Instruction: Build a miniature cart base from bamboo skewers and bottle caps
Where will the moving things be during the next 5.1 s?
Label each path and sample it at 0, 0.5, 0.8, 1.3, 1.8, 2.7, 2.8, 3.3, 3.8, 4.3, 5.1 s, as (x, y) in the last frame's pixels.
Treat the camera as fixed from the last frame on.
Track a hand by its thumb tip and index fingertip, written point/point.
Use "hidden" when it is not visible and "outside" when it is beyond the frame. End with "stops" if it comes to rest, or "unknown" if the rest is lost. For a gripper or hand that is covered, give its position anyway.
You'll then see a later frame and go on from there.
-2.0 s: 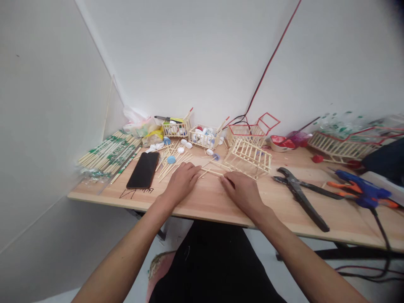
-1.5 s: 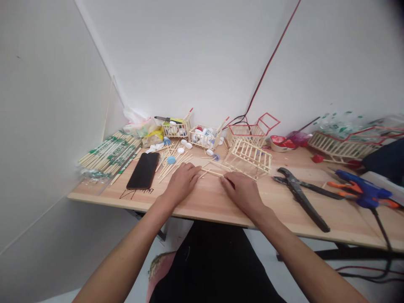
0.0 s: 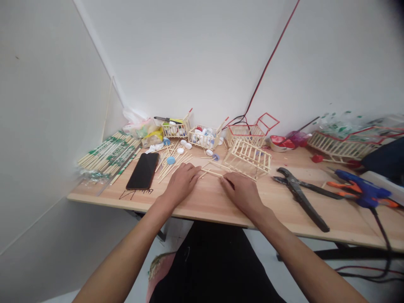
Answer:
skewer cart base with two blue cap wheels: (211, 168) (211, 169) (211, 169) (211, 169) (210, 169) (209, 168) (208, 168) (205, 168) (205, 169) (205, 170) (201, 168)
left hand: (198, 175)/(202, 169) (198, 175)/(201, 162) (198, 175)/(202, 169) (197, 175)/(202, 163) (197, 176)/(201, 170) (193, 173)/(197, 168) (192, 172)/(196, 168) (191, 171)/(194, 167) (190, 170)/(194, 165) (195, 185)/(197, 183) (203, 186)/(201, 181)
right hand: (223, 179)/(224, 185) (223, 178)/(225, 186) (223, 178)/(225, 186) (223, 179)/(224, 185) (221, 180)/(224, 185) (233, 174)/(232, 176) (230, 176)/(228, 177) (221, 181)/(223, 185) (216, 183)/(219, 190) (214, 183)/(215, 191) (205, 181)/(205, 190)

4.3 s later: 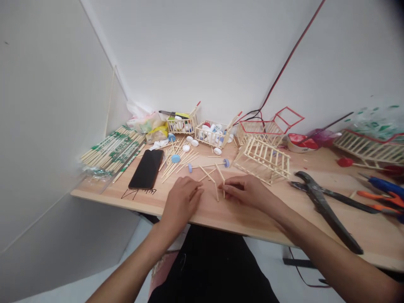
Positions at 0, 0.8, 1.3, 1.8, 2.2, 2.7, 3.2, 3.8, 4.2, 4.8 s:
left hand: (201, 188)/(203, 186) (209, 189)/(208, 183) (209, 188)/(208, 179) (206, 188)/(205, 180) (205, 188)/(204, 180) (195, 179)/(198, 175) (189, 166)/(195, 159) (189, 164)/(196, 158) (186, 167)/(191, 160) (186, 171)/(191, 165)
right hand: (223, 186)/(223, 196) (212, 184)/(212, 194) (222, 180)/(220, 186) (227, 166)/(225, 165) (222, 174)/(218, 172) (220, 176)/(217, 175) (232, 170)/(231, 163) (231, 170)/(230, 164) (233, 170)/(230, 163) (228, 172)/(228, 165)

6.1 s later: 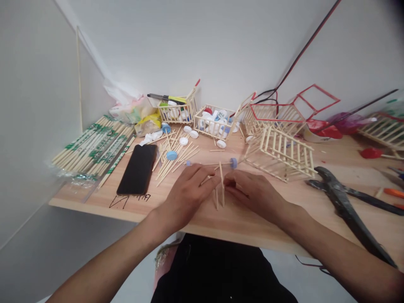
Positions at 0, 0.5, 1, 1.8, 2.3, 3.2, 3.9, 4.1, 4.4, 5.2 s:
skewer cart base with two blue cap wheels: (216, 173) (216, 172) (216, 171) (222, 175) (222, 164) (215, 165) (222, 170) (225, 176) (228, 180) (229, 180)
left hand: (213, 185)/(224, 180) (216, 185)/(224, 180) (218, 185)/(224, 180) (221, 177)/(228, 174) (213, 154)/(210, 157) (201, 161)/(196, 164) (216, 195)/(206, 177) (216, 209)/(203, 186) (223, 221)/(211, 194) (203, 209)/(212, 198)
right hand: (228, 186)/(228, 187) (226, 189)/(226, 191) (227, 189)/(225, 191) (237, 179)/(233, 179) (266, 156)/(261, 156) (227, 187)/(221, 186) (240, 186)/(239, 188) (246, 187)/(249, 193) (249, 183)/(253, 189) (262, 181)/(260, 174)

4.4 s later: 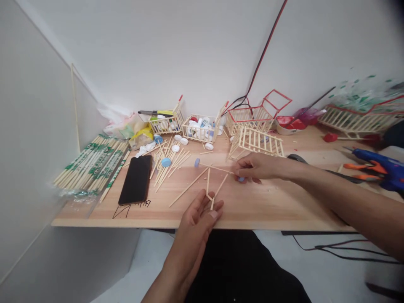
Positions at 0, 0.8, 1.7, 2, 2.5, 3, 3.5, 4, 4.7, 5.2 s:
long bamboo skewer: (188, 188) (188, 188) (188, 188) (188, 188) (188, 188) (188, 188) (188, 188) (194, 187) (167, 199) (159, 197)
left hand: (215, 209)/(204, 191) (198, 204)/(205, 193) (218, 204)/(226, 196) (217, 199)/(225, 197) (218, 199)/(225, 199) (214, 198)/(226, 197) (201, 176)/(206, 171) (194, 194)/(194, 191) (157, 208)/(159, 207) (179, 200)/(184, 192)
right hand: (235, 176)/(239, 181) (245, 172)/(243, 167) (228, 207)/(227, 205) (225, 208)/(227, 201) (228, 203)/(223, 200) (229, 207)/(222, 205) (222, 204)/(214, 201) (226, 205)/(216, 206) (228, 194)/(220, 194) (236, 200)/(229, 191)

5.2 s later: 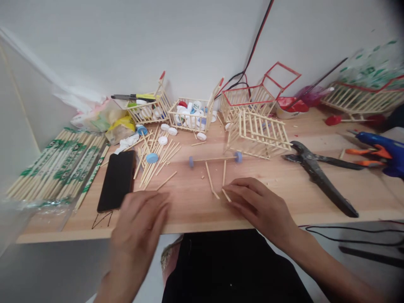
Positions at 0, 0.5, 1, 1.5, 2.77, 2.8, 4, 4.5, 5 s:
left hand: (166, 207)/(171, 197) (213, 196)/(219, 194) (217, 198)/(224, 195) (214, 208)/(222, 197) (216, 212)/(224, 203) (216, 211)/(224, 203) (217, 209)/(228, 199) (216, 205)/(225, 198) (215, 205)/(225, 196)
right hand: (233, 200)/(225, 189) (233, 196)/(227, 194) (230, 195)/(223, 194) (229, 196)/(221, 189) (221, 196)/(210, 191) (221, 196)/(210, 192) (232, 190)/(212, 179) (229, 189)/(213, 186) (222, 192)/(216, 193)

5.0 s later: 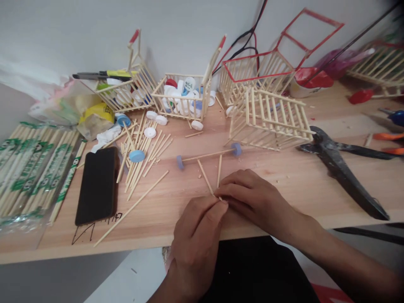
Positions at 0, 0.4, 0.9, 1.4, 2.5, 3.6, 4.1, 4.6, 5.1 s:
left hand: (215, 215)/(227, 206) (215, 209)/(223, 204) (218, 204)/(229, 201) (212, 202)/(220, 192) (196, 168)/(200, 166) (199, 184)/(210, 175) (212, 202)/(222, 192) (211, 205)/(223, 197) (215, 206)/(222, 196)
right hand: (224, 198)/(216, 198) (231, 199)/(218, 197) (234, 200)/(222, 199) (241, 201)/(228, 201) (244, 202)/(231, 200) (247, 200)/(232, 198) (248, 201)/(235, 198) (248, 199)/(236, 198) (248, 197)/(237, 194)

